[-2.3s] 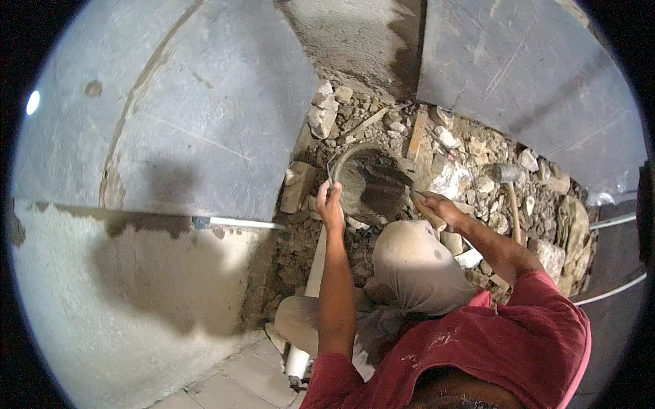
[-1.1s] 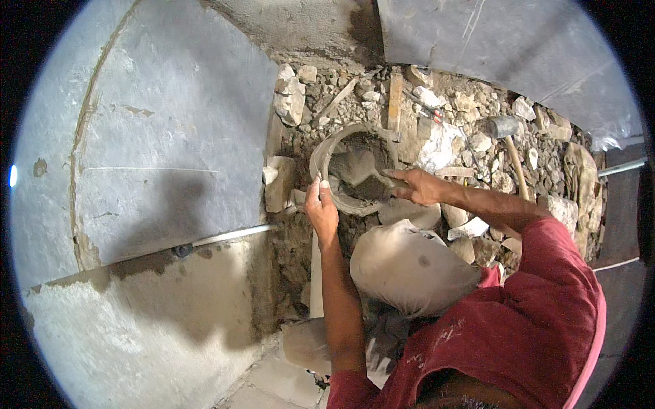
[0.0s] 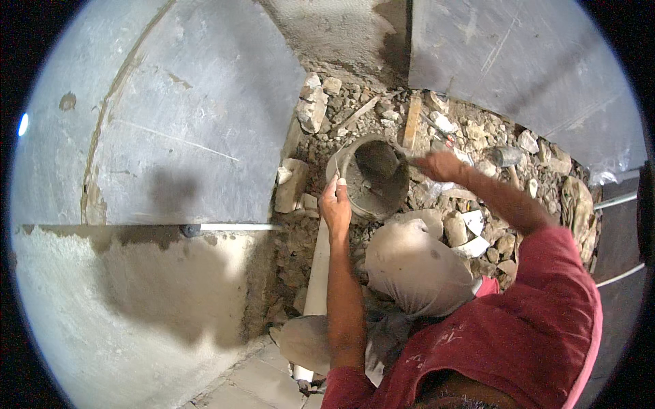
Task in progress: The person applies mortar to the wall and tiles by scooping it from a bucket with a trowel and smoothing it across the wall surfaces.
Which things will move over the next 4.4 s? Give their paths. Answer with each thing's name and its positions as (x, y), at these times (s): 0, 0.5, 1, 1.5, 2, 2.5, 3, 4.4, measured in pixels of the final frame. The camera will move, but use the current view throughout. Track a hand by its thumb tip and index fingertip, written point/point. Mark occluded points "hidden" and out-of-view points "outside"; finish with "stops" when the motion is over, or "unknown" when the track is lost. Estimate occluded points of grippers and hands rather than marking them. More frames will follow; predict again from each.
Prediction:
wooden-handled trowel: (399, 164) (408, 184) (407, 192) (400, 184) (388, 192) (384, 182) (377, 188) (376, 194)
right hand: (420, 170)/(406, 162) (426, 192)/(415, 178) (427, 200)/(414, 184) (410, 196)/(406, 183) (407, 208)/(389, 190) (399, 207)/(390, 189) (396, 204)/(385, 184) (400, 207)/(387, 192)

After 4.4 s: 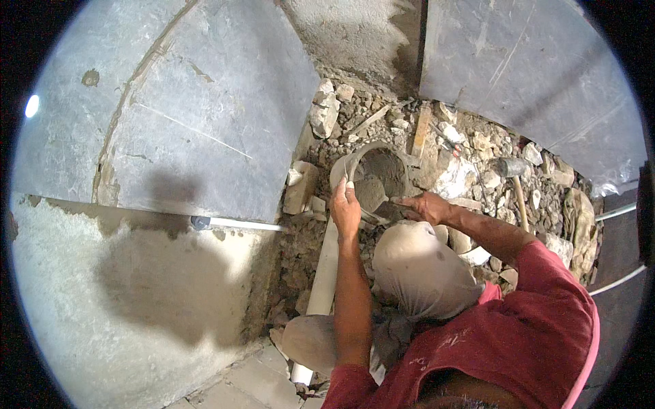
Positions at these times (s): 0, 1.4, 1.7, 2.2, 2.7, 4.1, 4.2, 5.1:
grey mortar bucket: (374, 183) (361, 174) (366, 180) (369, 181) (367, 180) (321, 226) (325, 224) (310, 245)
wooden-handled trowel: (387, 199) (452, 192) (419, 188) (400, 174) (396, 203) (47, 217) (48, 220) (58, 277)
left hand: (348, 183)/(344, 177) (320, 175)/(317, 174) (333, 175)/(328, 171) (346, 180)/(341, 173) (344, 180)/(339, 173) (294, 218)/(289, 217) (299, 215)/(295, 213) (285, 225)/(277, 225)
right hand: (410, 214)/(398, 198) (467, 210)/(464, 192) (445, 190)/(432, 179) (425, 177)/(410, 169) (414, 212)/(410, 200) (88, 250)/(69, 208) (86, 248)/(66, 207) (85, 304)/(66, 261)

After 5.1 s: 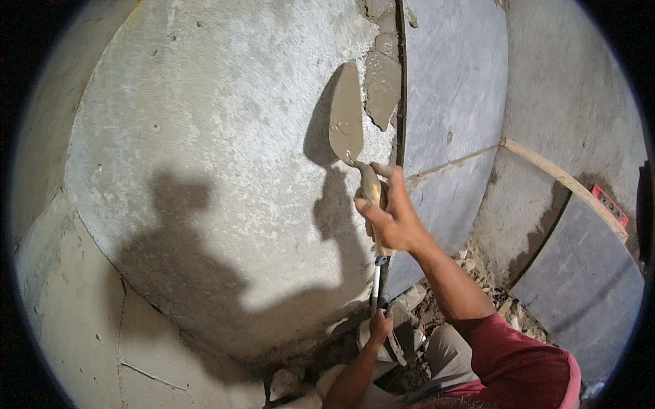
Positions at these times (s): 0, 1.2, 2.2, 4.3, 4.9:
grey mortar bucket: (394, 335) (408, 313) (417, 303) (403, 307) (414, 302)
wooden-handled trowel: (357, 158) (456, 313) (416, 324) (359, 92) (456, 291)
left hand: (393, 311)/(383, 307) (398, 293)/(390, 293) (397, 295)/(394, 290) (378, 293)/(376, 293) (378, 292)/(377, 290)
right hand: (361, 197)/(375, 168) (483, 314)/(474, 301) (436, 331)/(426, 323) (370, 136)/(369, 97) (483, 309)/(476, 294)

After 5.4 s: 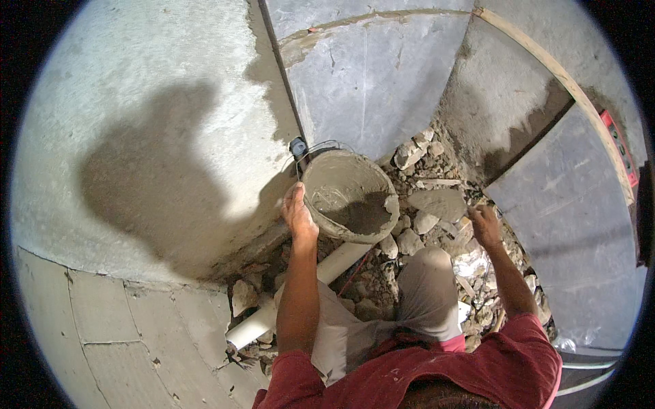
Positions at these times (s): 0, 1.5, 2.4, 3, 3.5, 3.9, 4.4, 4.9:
grey mortar bucket: (349, 195) (348, 205) (346, 192) (339, 196) (341, 198) (339, 197) (343, 211) (345, 203)
wooden-handled trowel: (457, 209) (405, 224) (331, 36) (331, 31) (253, 32) (230, 32) (246, 85) (219, 51)
left hand: (299, 185)/(300, 183) (307, 182)/(308, 176) (299, 183)/(303, 181) (297, 184)/(303, 181) (300, 182)/(305, 181) (302, 183)/(307, 181) (303, 185)/(308, 185) (305, 185)/(312, 187)
right hand: (473, 219)/(469, 208) (430, 233)/(419, 223) (362, 115)/(364, 90) (335, 66)/(331, 66) (261, 49)/(254, 56) (234, 44)/(231, 57) (259, 92)/(245, 109) (243, 53)/(239, 79)

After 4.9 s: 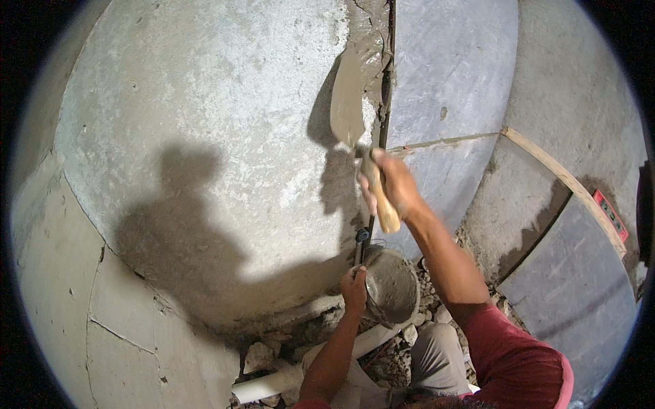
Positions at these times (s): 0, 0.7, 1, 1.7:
wooden-handled trowel: (356, 143) (341, 180) (364, 155) (365, 169)
right hand: (375, 153)/(364, 169) (357, 189)/(343, 200) (372, 172)/(357, 181) (373, 181)/(362, 192)

